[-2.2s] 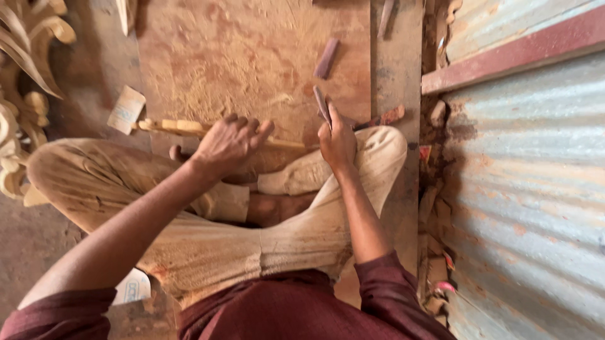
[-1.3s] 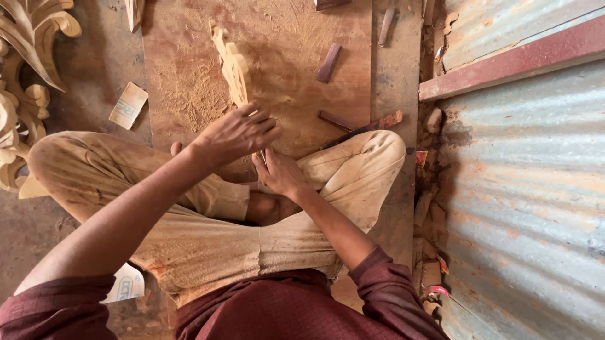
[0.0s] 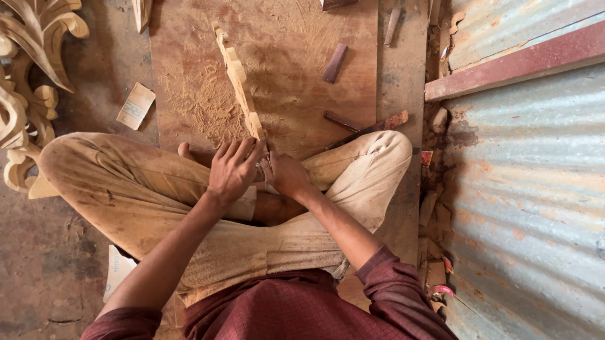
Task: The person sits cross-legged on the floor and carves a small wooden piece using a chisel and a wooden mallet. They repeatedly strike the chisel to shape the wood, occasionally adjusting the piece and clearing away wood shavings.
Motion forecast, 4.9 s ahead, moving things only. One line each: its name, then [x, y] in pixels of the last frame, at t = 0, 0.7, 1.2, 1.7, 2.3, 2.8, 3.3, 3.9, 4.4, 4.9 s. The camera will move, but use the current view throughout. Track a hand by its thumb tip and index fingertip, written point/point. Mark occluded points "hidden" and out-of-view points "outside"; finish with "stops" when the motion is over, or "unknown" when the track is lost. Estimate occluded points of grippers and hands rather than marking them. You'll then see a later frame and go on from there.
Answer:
carved wooden leaf ornament: [242, 94] [251, 101] [243, 113] [238, 107] [241, 98] stops
dark sandpaper-wrapped stick: [268, 156] [275, 152] [271, 149] [257, 150] [258, 132] [263, 129] [271, 135] stops
left hand: [260, 156]/[262, 136] [234, 93]/[202, 73] [248, 60]/[242, 59] [236, 61]/[232, 41] [248, 58]/[228, 33] [239, 50]/[217, 27] [242, 46]/[213, 16] [235, 48]/[235, 15] [234, 47]/[233, 14] [233, 49]/[237, 21]
right hand: [262, 161]/[269, 135] [264, 158]/[274, 136] [267, 162]/[268, 135] [256, 153]/[256, 150] [249, 133]/[254, 136] [253, 132]/[255, 134] [260, 133]/[261, 134] [259, 129]/[259, 130] [257, 129]/[255, 132] [257, 131]/[259, 135]

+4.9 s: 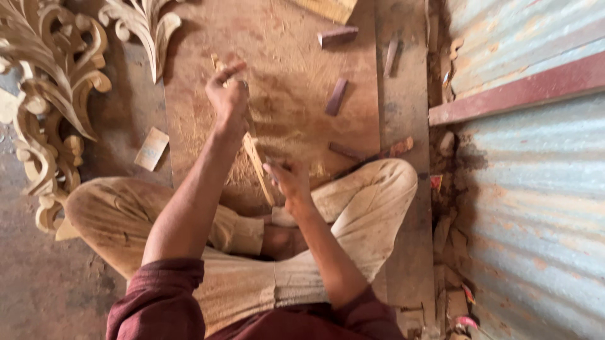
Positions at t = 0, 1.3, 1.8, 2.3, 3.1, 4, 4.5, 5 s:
dark sandpaper-wrapped stick: [274, 165] [272, 161] [272, 161] [271, 161] [272, 170] [280, 169] [274, 175] [267, 177]
left hand: [240, 89]/[243, 63] [244, 87]/[246, 66] [244, 87]/[247, 66] [243, 89]/[246, 68] [247, 88]/[249, 67] [248, 85]/[248, 62] [241, 91]/[246, 95] [245, 86]/[240, 86]
right hand: [266, 162]/[267, 166] [262, 158]/[262, 161] [263, 157]/[263, 161] [263, 157]/[265, 164] [266, 160]/[268, 166] [271, 166]/[270, 167] [264, 171]/[266, 163] [268, 181]/[263, 164]

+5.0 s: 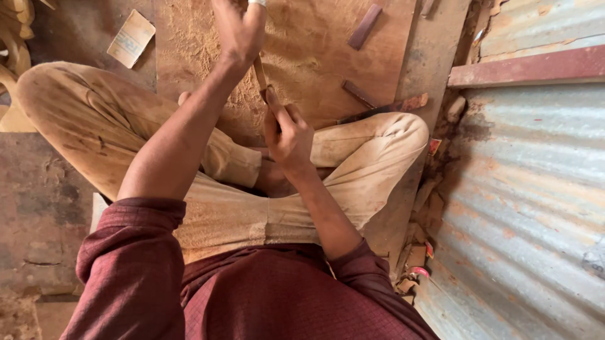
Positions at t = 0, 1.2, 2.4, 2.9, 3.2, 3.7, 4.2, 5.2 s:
carved wooden leaf ornament: [253, 47] [228, 72] [222, 64] [231, 68] [234, 69] [237, 63] stops
dark sandpaper-wrapped stick: [269, 106] [295, 84] [278, 51] [277, 52] [282, 57] [278, 46] [280, 45] [276, 41]
left hand: outside [245, 68]/[228, 49] [242, 33]/[214, 17] [240, 26]/[221, 9] [242, 26]/[228, 12] [245, 24]/[226, 6] [254, 21]/[226, 8] [243, 21]/[224, 5]
right hand: [269, 110]/[268, 89] [300, 89]/[302, 72] [272, 42]/[277, 36] [278, 43]/[280, 38] [280, 43]/[283, 37] [277, 35]/[278, 28] stops

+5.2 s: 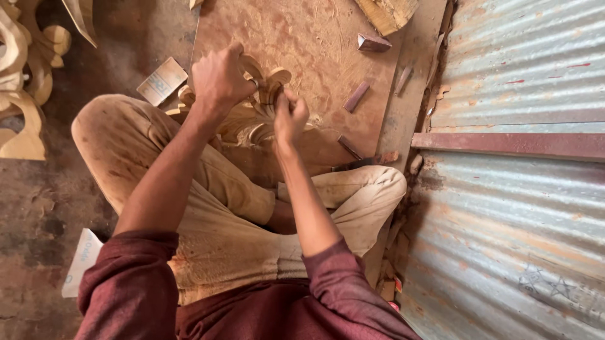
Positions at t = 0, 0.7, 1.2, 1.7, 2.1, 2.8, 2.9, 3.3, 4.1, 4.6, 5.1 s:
dark sandpaper-wrapped stick: [281, 96] [282, 97] [282, 93] [279, 99] [281, 104] [278, 102] [279, 111] [277, 108] stops
right hand: [283, 91]/[284, 86] [283, 93]/[282, 87] [281, 84]/[277, 83] [276, 96]/[280, 90] [280, 97]/[285, 83] [278, 97]/[280, 102] [279, 101]/[284, 94] [280, 98]/[277, 103] [279, 100]/[282, 102] [279, 100]/[290, 83] [272, 98]/[276, 89]

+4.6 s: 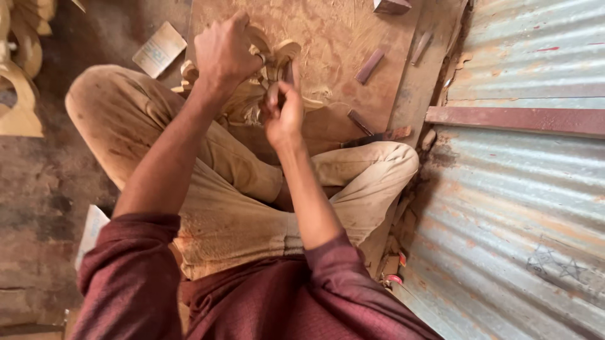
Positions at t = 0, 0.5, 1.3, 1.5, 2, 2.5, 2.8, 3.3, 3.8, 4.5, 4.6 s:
carved wooden leaf ornament: [246, 85] [245, 85] [242, 85] [241, 86] [258, 67] [289, 120] [289, 107] [272, 115] [276, 115] [240, 96] [250, 98]
dark sandpaper-wrapped stick: [287, 77] [283, 77] [276, 72] [291, 86] [356, 137] [334, 129] [337, 144] [309, 143] [309, 141] [289, 129] [289, 128]
left hand: [257, 52]/[245, 28] [259, 50]/[244, 31] [260, 47]/[240, 29] [260, 46]/[242, 32] [258, 57]/[232, 50] [284, 108]/[261, 87] [277, 68]/[275, 64] [380, 268]/[398, 265] [397, 298]/[416, 282] [229, 37]/[238, 24] [234, 47]/[238, 42]
right hand: [285, 70]/[297, 51] [278, 68]/[282, 58] [287, 57]/[272, 71] [286, 96]/[290, 68] [351, 149]/[358, 127] [359, 149]/[339, 123] [347, 150]/[321, 133] [321, 151]/[306, 132] [317, 155]/[303, 131] [295, 143]/[284, 120] [295, 142]/[284, 119]

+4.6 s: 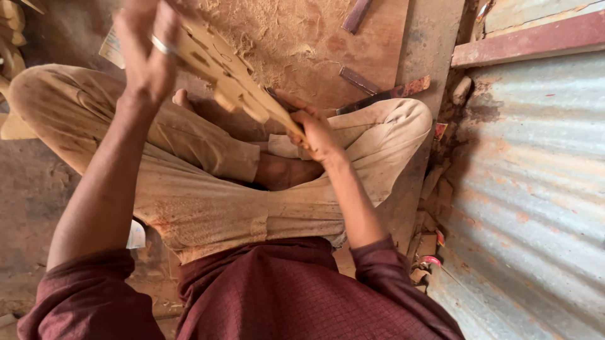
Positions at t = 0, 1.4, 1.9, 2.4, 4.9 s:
carved wooden leaf ornament: [222, 74] [190, 66] [204, 64] [217, 61] hidden
dark sandpaper-wrapped stick: [282, 101] [314, 63] [268, 67] [293, 67] [272, 79]
left hand: [168, 17]/[185, 13] [192, 20]/[196, 24] unknown
right hand: [291, 115]/[276, 92] [319, 81]/[315, 60] [273, 68]/[260, 69] [299, 71]/[293, 57] [272, 64]/[271, 56]

